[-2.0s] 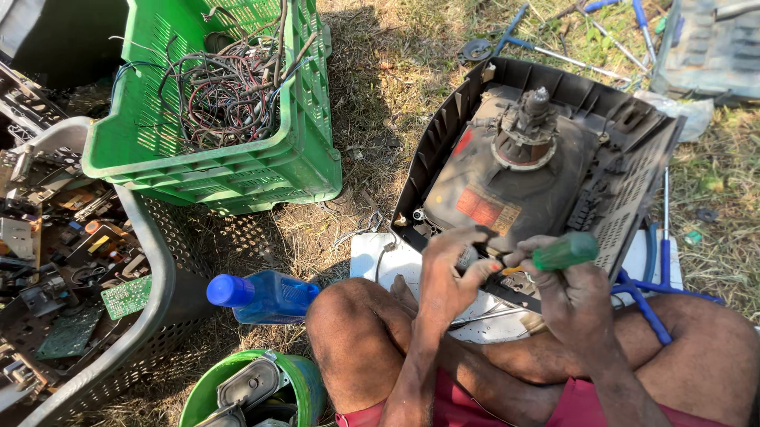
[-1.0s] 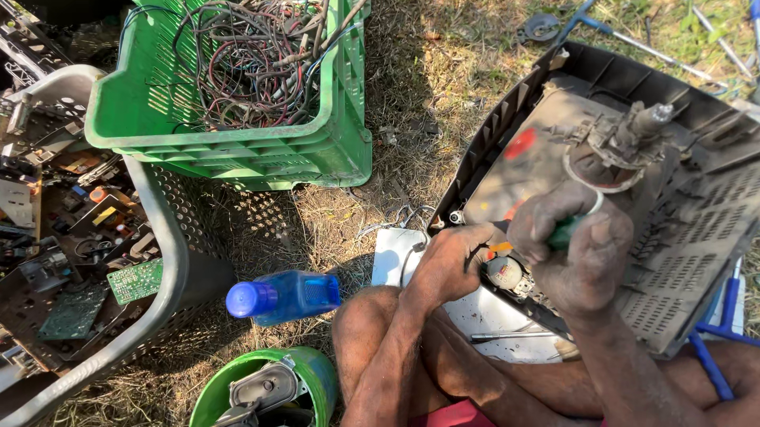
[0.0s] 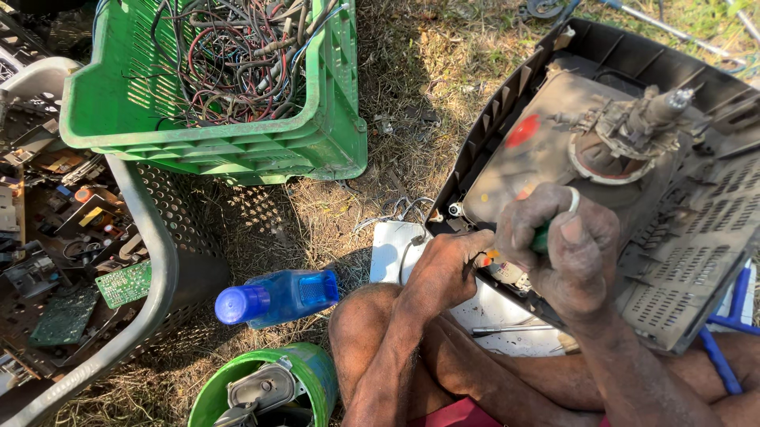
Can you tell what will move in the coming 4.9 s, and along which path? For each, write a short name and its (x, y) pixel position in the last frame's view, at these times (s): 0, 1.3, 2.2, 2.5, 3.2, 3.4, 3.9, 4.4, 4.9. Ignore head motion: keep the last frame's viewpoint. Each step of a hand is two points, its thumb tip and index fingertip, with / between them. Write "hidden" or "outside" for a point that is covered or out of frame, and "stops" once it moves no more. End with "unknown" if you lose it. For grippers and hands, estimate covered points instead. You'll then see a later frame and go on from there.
green-handled screwdriver with orange shaft: (537, 242) hidden (504, 238) (462, 253) (473, 241) (476, 238) (506, 198) (526, 207) (508, 239)
left hand: (468, 268)/(494, 246) (462, 258)/(469, 241) (475, 261)/(473, 248) (484, 249)/(471, 246) (488, 256)/(480, 249) (491, 233)/(485, 231) (494, 228)/(491, 218) (497, 232)/(493, 228) (498, 252)/(490, 241)
right hand: (570, 232)/(522, 245) (462, 217)/(471, 264) (474, 237)/(464, 240) (462, 199)/(448, 224) (472, 216)/(469, 257) (487, 205)/(461, 206) (497, 227)/(484, 187) (519, 210)/(490, 177) (540, 182)/(486, 197)

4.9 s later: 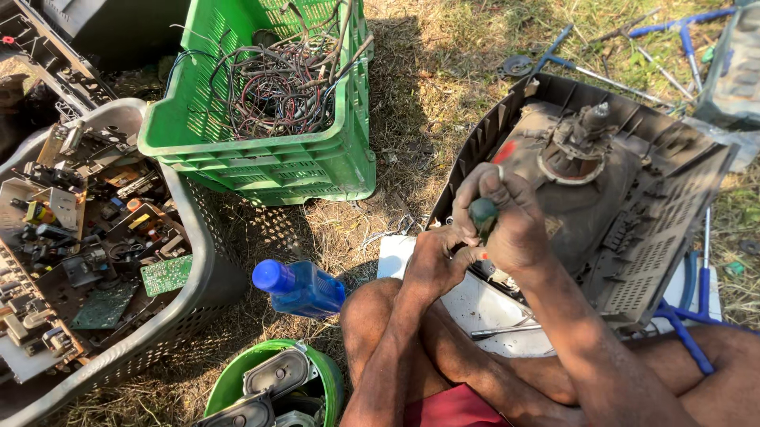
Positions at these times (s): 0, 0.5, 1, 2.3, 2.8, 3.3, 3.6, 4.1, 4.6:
green-handled screwdriver with orange shaft: (483, 221) (480, 215) (474, 226) (457, 218) (494, 221) (488, 221) (478, 222) (689, 259) (756, 307)
small oval speaker: hidden hidden hidden hidden hidden hidden hidden (496, 270) (514, 264)
left hand: (482, 248)/(475, 240) (489, 247)/(465, 244) (479, 250)/(470, 243) (464, 250)/(467, 238) (487, 253)/(476, 249) (490, 253)/(475, 247) (486, 249)/(477, 237) (503, 285)/(483, 260) (513, 275)/(500, 245)
right hand: (501, 173)/(466, 192) (506, 175)/(470, 176) (484, 183)/(458, 196) (456, 234)/(448, 196) (474, 230)/(481, 196) (481, 236)/(487, 210) (474, 239)/(470, 211) (693, 254)/(684, 252) outside

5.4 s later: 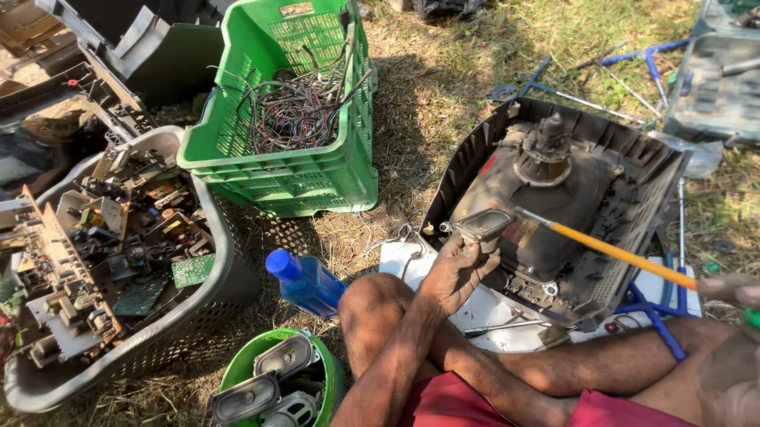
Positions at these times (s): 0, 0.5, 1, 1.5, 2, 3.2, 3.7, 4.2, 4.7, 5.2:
green-handled screwdriver with orange shaft: (671, 275) (503, 278) (453, 271) (616, 301) (674, 385) (746, 394) (759, 390) outside (725, 260) (703, 281)
black TV casing with picture tube: (546, 208) (546, 208) (546, 208) (546, 208) (546, 208) (546, 208) (536, 212) (517, 210) (479, 205) (502, 211)
small oval speaker: (483, 224) (425, 247) (262, 387) (269, 409) (269, 409) hidden hidden hidden hidden hidden
left hand: (476, 246)/(482, 230) (427, 272)/(409, 247) (269, 406)/(269, 379) (436, 287)/(434, 273) (431, 198)/(426, 179) (625, 312)/(602, 272) (604, 315)/(606, 282) (529, 315)/(543, 284) (380, 241)/(391, 235) (378, 159)/(390, 151)
right hand: (749, 347)/(752, 328) (465, 284)/(461, 279) (385, 302)/(385, 301) (475, 301)/(477, 302) (724, 345)/(724, 350) outside outside outside outside/(739, 169) outside/(755, 216)

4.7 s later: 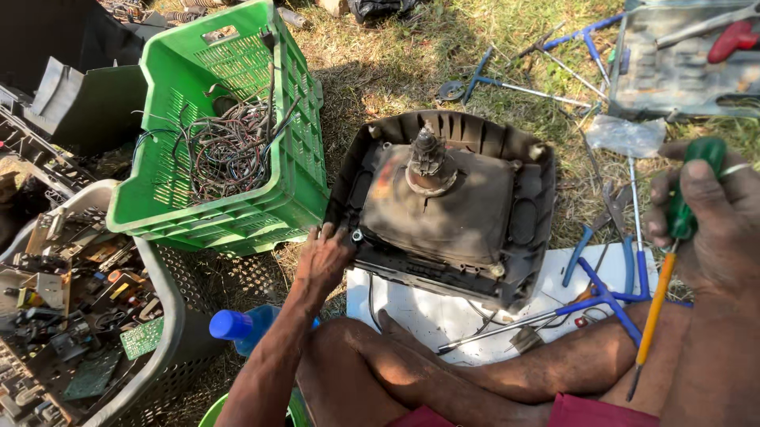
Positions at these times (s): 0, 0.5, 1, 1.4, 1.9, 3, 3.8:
green-handled screwdriver with orange shaft: (671, 255) (654, 276) (678, 273) (682, 281) (603, 289) (560, 267) (538, 276)
black TV casing with picture tube: (439, 208) (464, 208) (454, 192) (456, 192) (452, 216) stops
left hand: (343, 261)/(354, 253) (330, 174)/(342, 164) (458, 201)/(435, 165) (524, 285)/(530, 265) (496, 314)/(496, 296) (526, 284)/(536, 272) (534, 293)/(536, 279)
right hand: (695, 165)/(674, 156) (719, 223)/(697, 202) outside/(759, 270) outside (747, 279)/(667, 281) (634, 224)/(592, 247) (586, 238)/(565, 256)

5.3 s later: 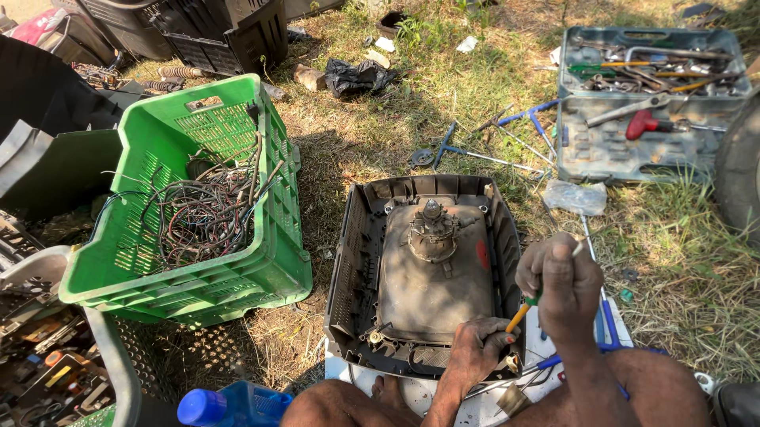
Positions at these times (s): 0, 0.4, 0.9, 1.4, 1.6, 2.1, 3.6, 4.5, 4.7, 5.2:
green-handled screwdriver with orange shaft: (526, 306) (538, 306) (523, 300) (524, 319) (525, 305) (518, 307) (535, 314) (541, 316) (522, 331) (528, 322)
right hand: (559, 259)/(542, 273) (583, 263)/(558, 266) (557, 246)/(534, 265) (558, 258)/(551, 290) (561, 257)/(537, 265) (549, 250)/(519, 275) (571, 255)/(541, 276) (577, 294)/(562, 286) (560, 289)/(539, 296) (594, 286)/(546, 294)

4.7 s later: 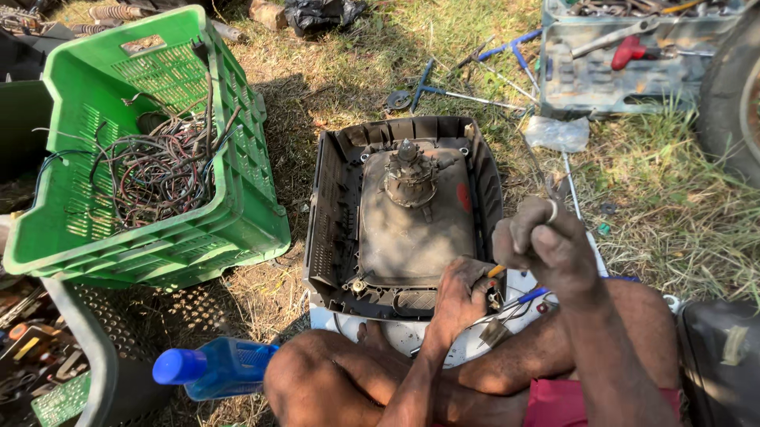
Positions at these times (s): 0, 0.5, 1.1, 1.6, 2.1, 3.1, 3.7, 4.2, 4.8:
green-handled screwdriver with orange shaft: (501, 268) (508, 259) (516, 260) (511, 264) (507, 255) (500, 260) (493, 263) (502, 259) (499, 259)
left hand: (485, 281)/(492, 268) (490, 283)/(495, 269) (492, 282)/(499, 272) (491, 281)/(498, 270) (489, 278)/(497, 264) (496, 282)/(500, 268) (486, 280)/(489, 277) (488, 280)/(494, 275) (504, 281)/(485, 273)
right hand: (541, 223)/(520, 232) (576, 217)/(526, 230) (582, 205)/(538, 223) (558, 214)/(529, 242) (574, 217)/(529, 223) (568, 234)/(526, 206) (545, 255)/(515, 232) (548, 252)/(526, 225) (530, 252)/(511, 228)

